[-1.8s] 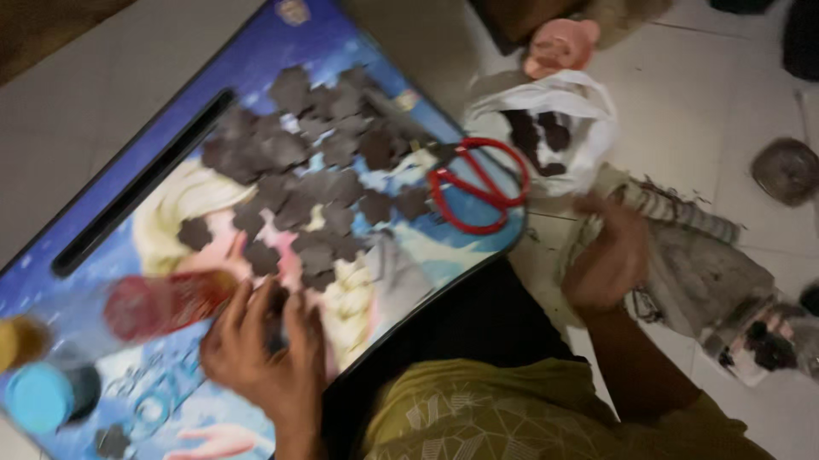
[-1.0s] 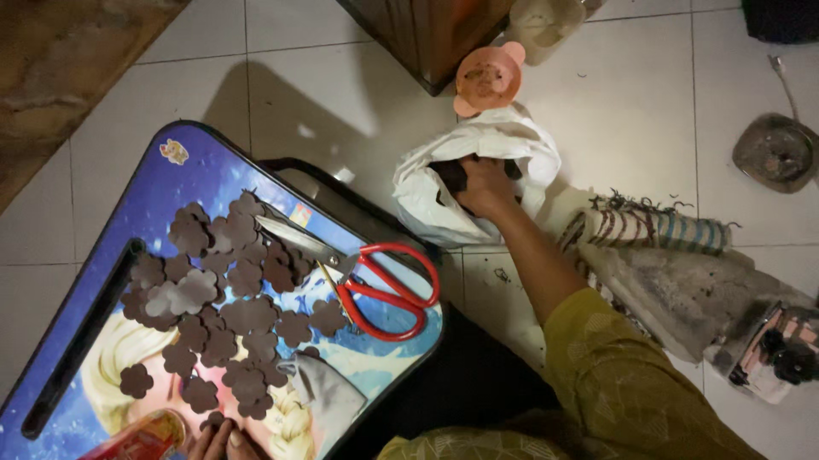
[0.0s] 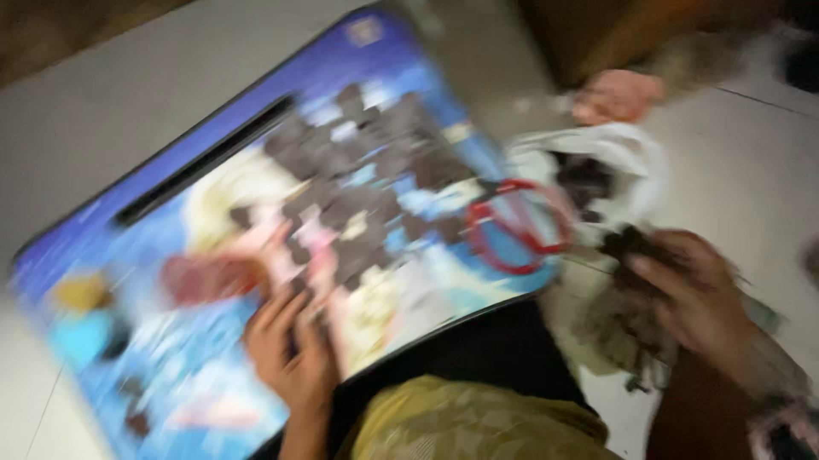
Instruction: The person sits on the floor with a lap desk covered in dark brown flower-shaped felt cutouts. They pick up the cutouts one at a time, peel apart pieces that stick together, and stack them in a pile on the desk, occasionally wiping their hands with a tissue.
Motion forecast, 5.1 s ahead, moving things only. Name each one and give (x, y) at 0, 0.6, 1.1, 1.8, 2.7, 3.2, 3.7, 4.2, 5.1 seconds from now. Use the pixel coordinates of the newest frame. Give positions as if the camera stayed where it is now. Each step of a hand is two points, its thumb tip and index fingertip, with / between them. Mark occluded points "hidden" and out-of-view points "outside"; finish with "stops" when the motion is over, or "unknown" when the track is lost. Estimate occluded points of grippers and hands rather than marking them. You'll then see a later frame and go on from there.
white-grey tissue: (429, 284) (429, 284) (429, 284) (429, 284) (374, 337) (360, 360) (380, 351) (361, 355) (353, 347)
small bunch of brown flower cutouts: (631, 252) (201, 403) (157, 422) (187, 409) (177, 417) stops
brown flower cutout: hidden hidden hidden hidden (302, 354) (318, 339) (319, 342) (322, 337) (319, 333)
brown flower cutout: hidden hidden (171, 380) (206, 375) stops
brown flower cutout: hidden hidden hidden (209, 385) (215, 369) stops
left hand: (304, 312)/(302, 297) (175, 431)/(155, 393) (169, 442)/(140, 407) (200, 420)/(180, 407) (311, 381)/(293, 363) (325, 377)/(312, 355) (329, 374)/(310, 355) (344, 378)/(319, 354) (343, 377)/(318, 353)
right hand: (643, 264)/(643, 243) (209, 412)/(182, 382) (220, 369)/(189, 338) (411, 251)/(407, 232) (355, 339)/(341, 325) (338, 357)/(329, 347) (351, 347)/(346, 339) (340, 340)/(336, 335) (320, 324)/(314, 318)

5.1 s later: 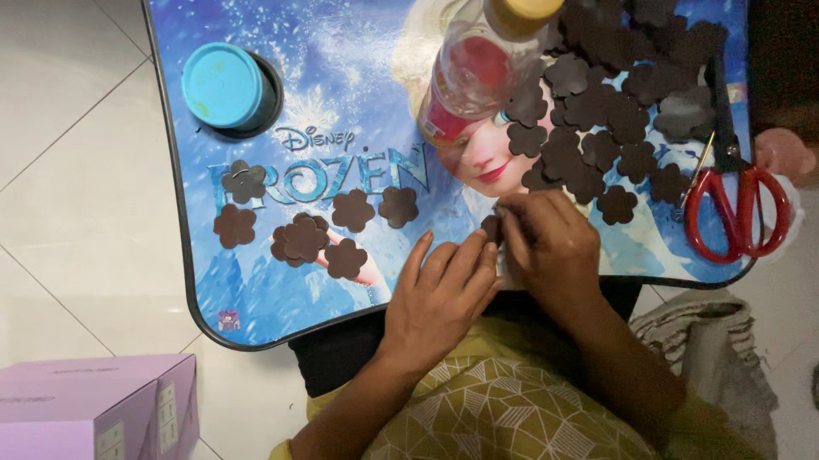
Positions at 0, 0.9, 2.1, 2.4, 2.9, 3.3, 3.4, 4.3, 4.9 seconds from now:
white-grey tissue: (505, 259) (517, 268) (515, 278) (524, 294) (531, 286) (513, 292) (515, 291) (550, 305) (540, 296)
brown flower cutout: (494, 227) (501, 238) (496, 246) (498, 246) (500, 256) (495, 251) (496, 252) (494, 258) (494, 264)
left hand: (495, 283)/(488, 247) (498, 278)/(489, 248) (485, 260)/(496, 238) (483, 261)/(496, 239) (493, 268)/(498, 243) (494, 267)/(492, 241) (494, 268)/(492, 240) (495, 265)/(490, 247) (485, 310)/(480, 276)
right hand: (502, 219)/(506, 209) (521, 248)/(524, 235) (516, 251)/(520, 240) (523, 280)/(526, 264) (533, 269)/(536, 254) (513, 264)/(517, 255) (514, 261)/(518, 252) (550, 282)/(550, 268) (546, 277)/(546, 265)

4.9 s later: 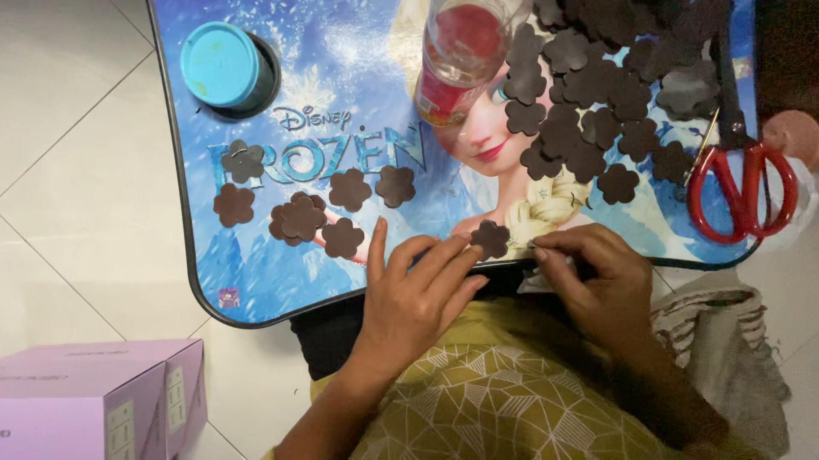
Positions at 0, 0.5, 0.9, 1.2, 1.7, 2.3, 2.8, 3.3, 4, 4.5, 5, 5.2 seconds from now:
white-grey tissue: (537, 275) (532, 263) (527, 254) (506, 259) hidden hidden (511, 250) (510, 287) (508, 275) (507, 269) (488, 273) (520, 272)
left hand: (480, 285)/(474, 250) (485, 281)/(485, 246) (490, 283)/(491, 243) (495, 281)/(493, 235) (490, 282)/(488, 240) (491, 285)/(490, 242) (493, 285)/(495, 236) (480, 244)/(489, 213) (486, 241)/(486, 215) (481, 243)/(483, 217) (481, 238)/(482, 214) (480, 237)/(485, 209)
right hand: (542, 253)/(542, 241) (509, 260)/(511, 246) (534, 237)/(536, 225) (507, 231)/(509, 219) (508, 243)/(493, 216) (501, 245)/(488, 216) (513, 230)/(516, 221) (509, 267)/(510, 251) (509, 245)/(515, 233) (514, 243)/(518, 233) (497, 263)/(495, 247) (514, 251)/(516, 237)

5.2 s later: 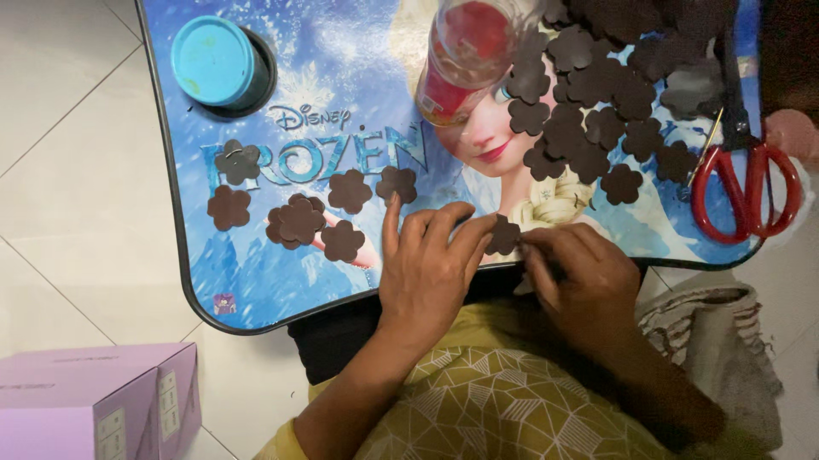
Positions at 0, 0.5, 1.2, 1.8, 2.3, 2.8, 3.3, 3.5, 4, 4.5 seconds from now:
white-grey tissue: (526, 275) (518, 262) (521, 260) (573, 262) (609, 142) (581, 42) (583, 4) (635, 61) (607, 65) (557, 71)
plastic bottle with yellow cap and red label: (468, 45) (468, 45) (468, 45) (468, 45) (468, 45) (471, 31) (532, 2) (598, 9) (566, 27) (475, 45)
brown flower cutout: (502, 235) (501, 238) (505, 236) (561, 152) hidden hidden hidden hidden hidden hidden
brown flower cutout: (397, 185) (397, 185) (397, 185) (397, 185) (397, 185) (397, 185) (397, 185) (410, 176) (389, 150) (389, 150)
brown flower cutout: (348, 192) (348, 192) (348, 192) (348, 192) (348, 192) (348, 192) (348, 192) (348, 192) (351, 181) (448, 225)
left hand: (485, 239)/(490, 211) (487, 244)/(496, 218) (493, 240)/(501, 209) (541, 175)/(545, 136) (396, 207)/(378, 181) (403, 212)/(386, 187) (443, 235)/(421, 213) (444, 222)/(411, 182) (364, 192)/(332, 163) (447, 258)/(452, 240)
right hand: (520, 253)/(522, 240) (529, 228)/(535, 218) (528, 234)/(531, 224) (598, 232)/(599, 222) (662, 117)/(674, 94) outside outside outside outside (590, 40)/(576, 3)

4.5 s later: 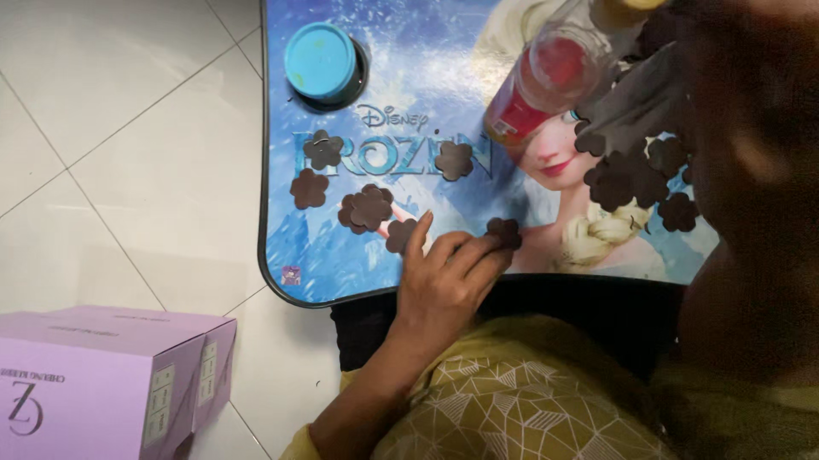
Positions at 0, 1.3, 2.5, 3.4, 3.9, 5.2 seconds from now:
white-grey tissue: (646, 96) hidden (559, 256) (543, 283) hidden (516, 273)
brown flower cutout: (503, 234) (480, 228) hidden (509, 242) (509, 245) (493, 242)
left hand: (497, 266)/(506, 249) (489, 246)/(467, 234) (509, 246)/(523, 215) (497, 255)/(498, 234) (502, 255)/(502, 228) (487, 254)/(484, 237)
right hand: (683, 71)/(674, 38) (496, 224)/(489, 208) (571, 215)/(576, 207) (532, 268)/(533, 254) (530, 281)/(526, 262) (518, 253)/(516, 238)

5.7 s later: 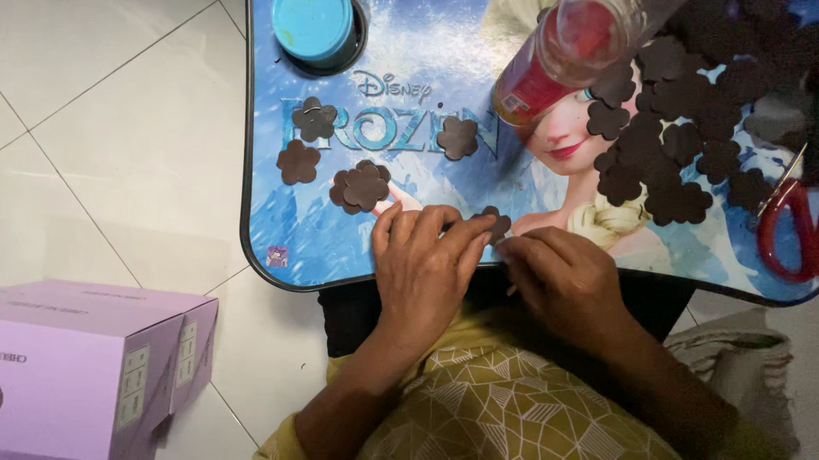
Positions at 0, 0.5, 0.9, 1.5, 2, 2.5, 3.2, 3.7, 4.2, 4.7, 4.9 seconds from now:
white-grey tissue: (509, 271) (514, 257) (535, 257) (573, 268) (525, 252) (550, 265) (532, 254) (531, 256) (525, 267) (534, 257) hidden
brown flower cutout: (491, 225) (487, 227) (490, 228) (520, 223) (514, 222) (514, 222) (510, 223) (511, 223) (503, 223) (518, 217) (518, 220)
left hand: (486, 239)/(487, 219) (483, 238)/(464, 199) (484, 236)/(474, 216) (500, 261)/(508, 234) (514, 277)/(509, 231) (513, 279)/(507, 234) (507, 285)/(514, 236) (502, 280)/(513, 240) (490, 273)/(506, 247) (500, 276)/(513, 238) (511, 278)/(514, 223)
right hand: (507, 263)/(506, 248) (511, 238)/(509, 223) (544, 224)/(543, 215) (587, 245)/(591, 233) (528, 244)/(536, 235) (549, 234)/(555, 226) (539, 220)/(540, 211) (529, 227)/(532, 216) (505, 221)/(508, 212) (525, 205)/(531, 194) (534, 243)/(537, 230)

